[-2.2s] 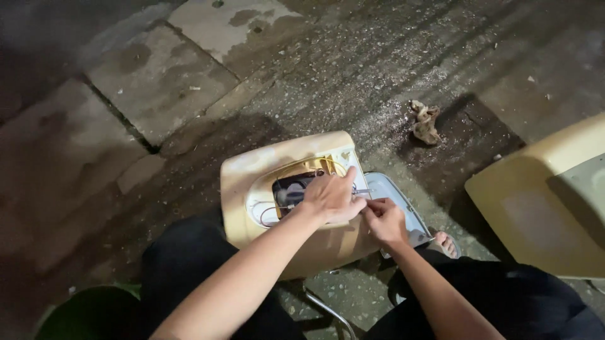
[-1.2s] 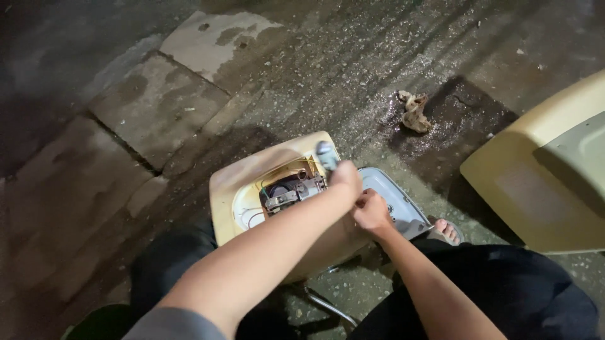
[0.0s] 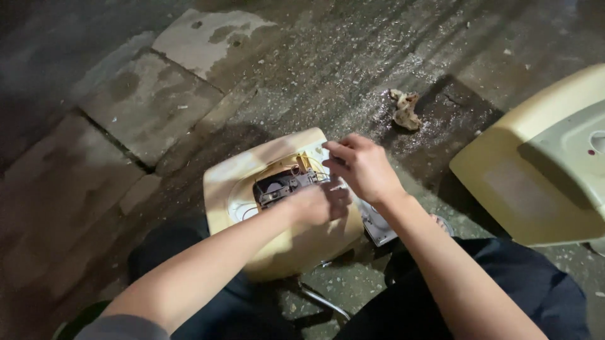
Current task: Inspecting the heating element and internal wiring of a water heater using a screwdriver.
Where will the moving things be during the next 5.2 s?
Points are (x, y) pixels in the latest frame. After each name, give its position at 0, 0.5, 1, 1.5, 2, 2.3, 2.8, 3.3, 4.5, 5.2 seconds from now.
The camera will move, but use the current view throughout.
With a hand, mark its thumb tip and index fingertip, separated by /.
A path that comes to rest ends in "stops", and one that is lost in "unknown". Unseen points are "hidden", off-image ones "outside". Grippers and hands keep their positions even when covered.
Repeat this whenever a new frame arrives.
grey and blue handled screwdriver: (337, 168) (345, 167) (349, 162) (351, 161) (357, 156) (363, 151) (363, 165) (352, 166) (377, 147) (360, 163)
left hand: (337, 206)/(330, 213) (334, 191)/(333, 195) (339, 199)/(331, 199) (337, 197)/(329, 198) (337, 199)/(335, 197) (332, 195)/(332, 191) (328, 204)/(329, 200) (329, 202)/(332, 197) (333, 197)/(338, 199) (343, 195)/(345, 195)
right hand: (328, 168)/(329, 155) (344, 160)/(344, 138) (350, 150)/(351, 134) (354, 146)/(356, 132) (362, 141)/(366, 124) (371, 133)/(378, 117) (370, 148)/(374, 130) (337, 175)/(341, 170) (355, 163)/(358, 154) (342, 176)/(345, 170)

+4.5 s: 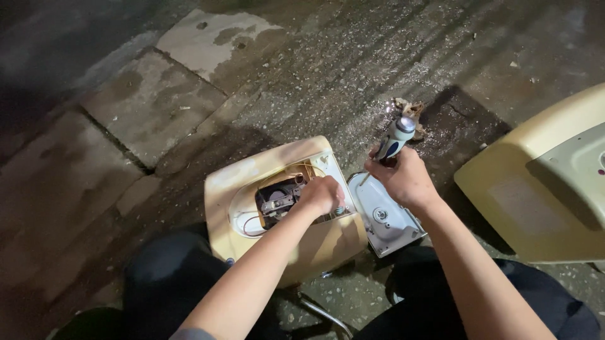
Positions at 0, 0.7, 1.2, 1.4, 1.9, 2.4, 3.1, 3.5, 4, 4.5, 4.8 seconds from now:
grey and blue handled screwdriver: (389, 151) (369, 167) (367, 163) (370, 166) (371, 160) (366, 163) (360, 167) (366, 161) (348, 176) (345, 176) (342, 172)
left hand: (338, 200)/(344, 201) (349, 198)/(350, 197) (345, 189)/(352, 197) (342, 196)/(352, 202) (342, 200)/(355, 202) (345, 196)/(355, 193) (336, 183)/(345, 149) (372, 152)/(376, 144) (340, 167)/(344, 151) (339, 195)/(339, 200) (335, 195)/(334, 200)
right hand: (365, 167)/(368, 157) (350, 179)/(353, 173) (349, 179)/(351, 174) (356, 182)/(358, 176) (349, 177)/(356, 170) (350, 179)/(354, 171) (346, 184)/(350, 178) (348, 186)/(356, 179) (349, 171)/(359, 129) (358, 168)/(346, 135) (359, 168)/(345, 130)

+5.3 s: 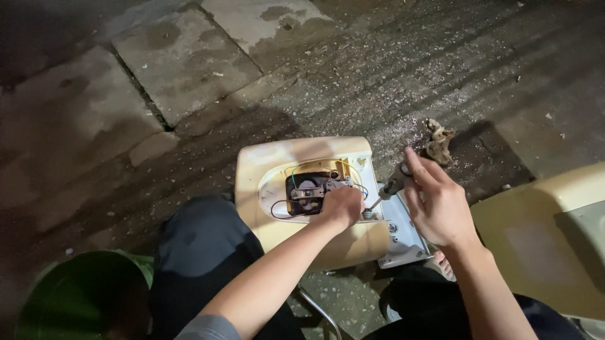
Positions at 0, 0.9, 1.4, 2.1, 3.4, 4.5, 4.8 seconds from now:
right hand: (406, 182)/(406, 151) (397, 181)/(400, 155) (400, 177)/(401, 152) (398, 175)/(414, 165) (400, 186)/(397, 159) (407, 188)/(403, 151) (399, 184)/(406, 155)

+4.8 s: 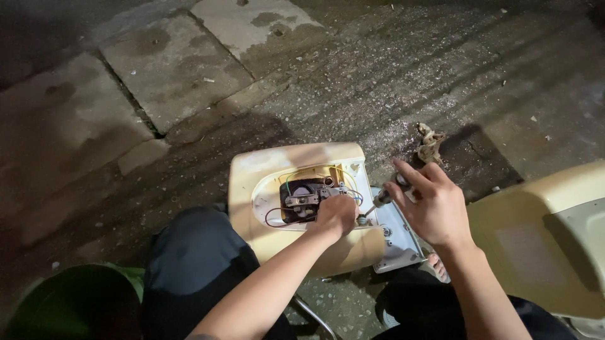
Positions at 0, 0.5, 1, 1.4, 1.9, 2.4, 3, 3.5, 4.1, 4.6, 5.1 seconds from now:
right hand: (391, 188)/(397, 160) (393, 184)/(402, 165) (392, 179)/(404, 175) (387, 192)/(375, 182) (409, 187)/(398, 171) (399, 186)/(401, 167) (389, 187)/(390, 172) (393, 191)/(394, 165) (383, 186)/(398, 169) (383, 188)/(394, 167) (389, 187)/(400, 165)

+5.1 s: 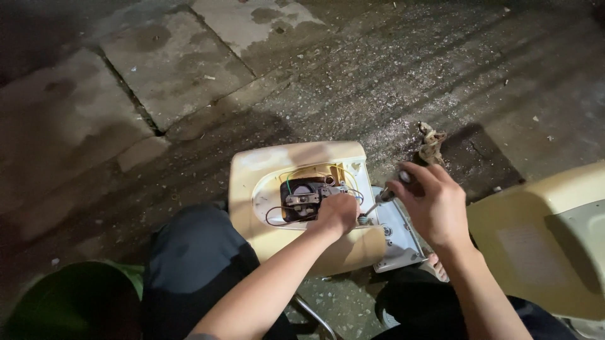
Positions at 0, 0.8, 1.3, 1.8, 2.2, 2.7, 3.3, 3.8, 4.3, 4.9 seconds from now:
grey and blue handled screwdriver: (386, 195) (384, 191) (388, 194) (386, 199) (391, 207) (392, 206) (388, 206) (395, 208) (397, 205) (375, 208)
left hand: (349, 213)/(350, 215) (349, 213)/(349, 216) (350, 214)/(352, 222) (350, 214)/(350, 226) (352, 221)/(353, 230) (352, 224)/(353, 229) (353, 224)/(353, 227) (350, 225)/(350, 232) (357, 228)/(358, 224) (347, 211)/(350, 214)
right hand: (391, 187)/(402, 164) (397, 194)/(396, 159) (387, 189)/(411, 170) (389, 195)/(392, 171) (392, 197)/(387, 182) (395, 196)/(394, 196) (391, 199)/(393, 189) (395, 193)/(403, 193) (391, 189)/(405, 186) (368, 222)/(383, 208)

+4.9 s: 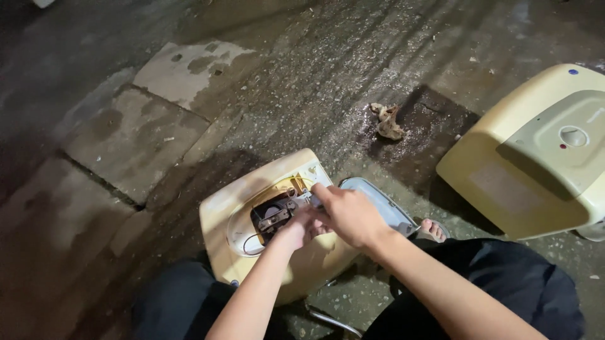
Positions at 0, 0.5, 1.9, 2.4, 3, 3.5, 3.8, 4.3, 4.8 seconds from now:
grey and blue handled screwdriver: (317, 203) (306, 208) (340, 184) (336, 188) (335, 184) (307, 199) (238, 198) (228, 186) (221, 186)
left hand: (320, 209)/(325, 210) (338, 210)/(342, 212) (341, 200)/(332, 189) (347, 200)/(340, 194) (341, 196)/(333, 188) (328, 204)/(324, 217) (268, 190)/(284, 197) (236, 182)/(253, 191) (238, 187)/(255, 189)
right hand: (315, 217)/(323, 200) (315, 225)/(300, 193) (337, 196)/(351, 178) (332, 196)/(334, 177) (328, 192)/(343, 180) (374, 171)/(381, 188) (390, 227)/(390, 227) (380, 233)/(381, 232) (388, 225)/(393, 231)

